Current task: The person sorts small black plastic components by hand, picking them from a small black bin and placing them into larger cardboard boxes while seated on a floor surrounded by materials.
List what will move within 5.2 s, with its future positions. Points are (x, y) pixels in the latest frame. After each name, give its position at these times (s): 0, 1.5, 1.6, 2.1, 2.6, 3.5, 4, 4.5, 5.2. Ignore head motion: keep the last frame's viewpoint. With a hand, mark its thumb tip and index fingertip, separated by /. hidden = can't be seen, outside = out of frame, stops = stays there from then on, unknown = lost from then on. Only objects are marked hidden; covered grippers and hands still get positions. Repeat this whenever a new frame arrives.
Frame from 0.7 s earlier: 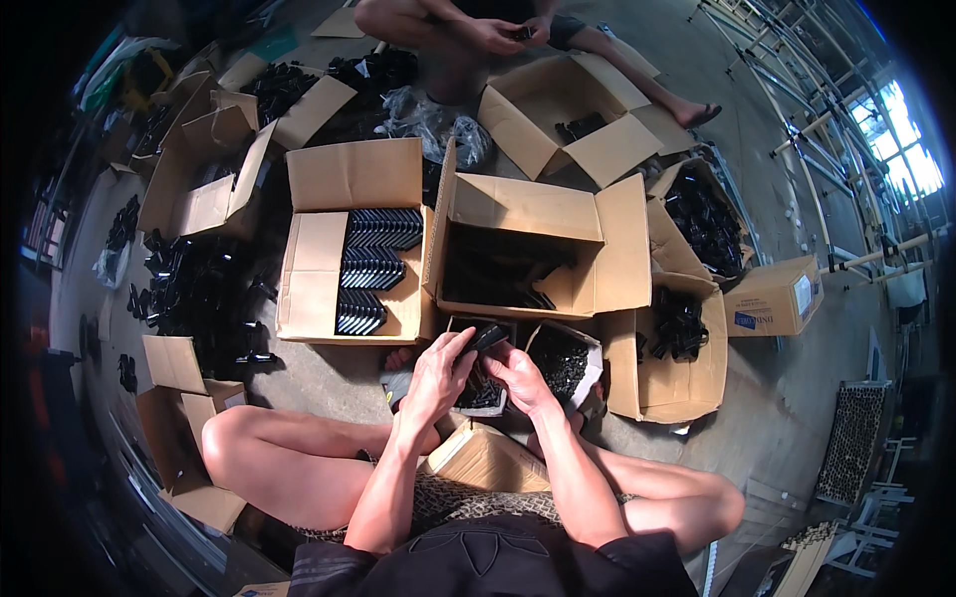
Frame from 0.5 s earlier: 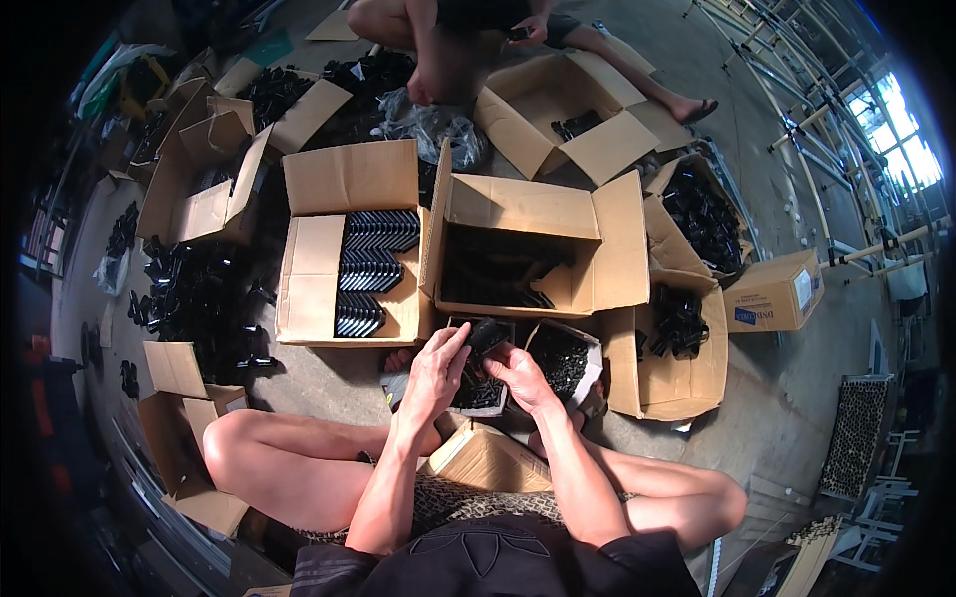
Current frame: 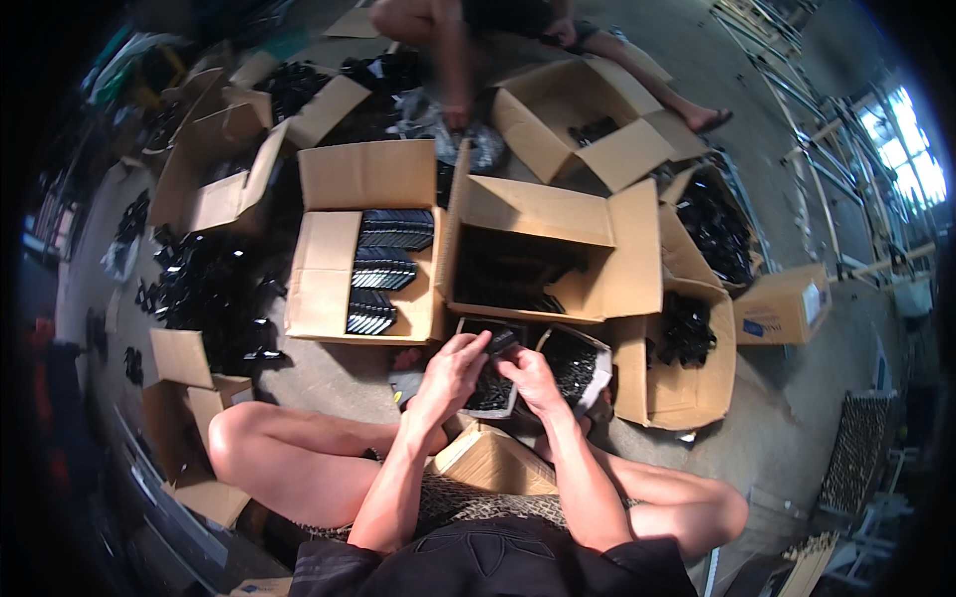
black T-shaped connector: (502, 345) (521, 350) (521, 353) (504, 350) (498, 344) stops
left hand: (483, 358)/(488, 335) (506, 344)/(510, 342) (506, 344)/(509, 342) (498, 349)/(498, 342) (495, 349)/(492, 339) stops
right hand: (495, 363)/(489, 352) (554, 373)/(559, 383) (555, 359)/(558, 368) (517, 357)/(517, 346) (507, 354)/(510, 349) (506, 353)/(509, 345) (504, 349)/(505, 348) (507, 344)/(510, 349) (503, 351)/(507, 350)

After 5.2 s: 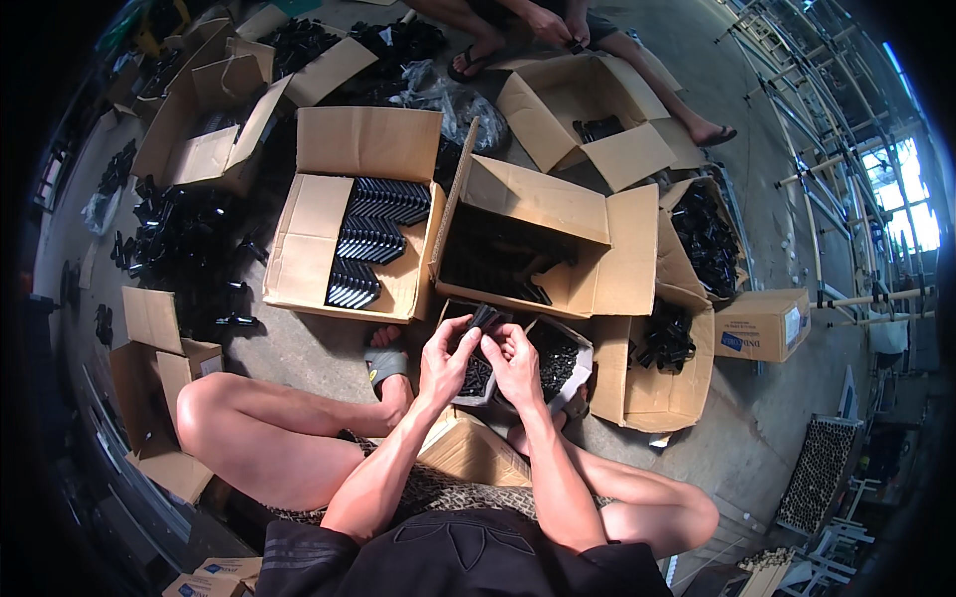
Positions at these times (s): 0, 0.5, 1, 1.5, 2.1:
black T-shaped connector: (481, 324) (481, 324) (474, 333) (484, 346) (471, 323)
left hand: (476, 333)/(471, 318) (476, 333)/(472, 319) (470, 333)/(470, 336) (478, 361)/(468, 342) (471, 337)/(457, 315)
right hand: (486, 336)/(490, 336) (489, 334)/(491, 337) (485, 340)/(483, 349) (502, 323)/(493, 346) (465, 381)/(466, 383)

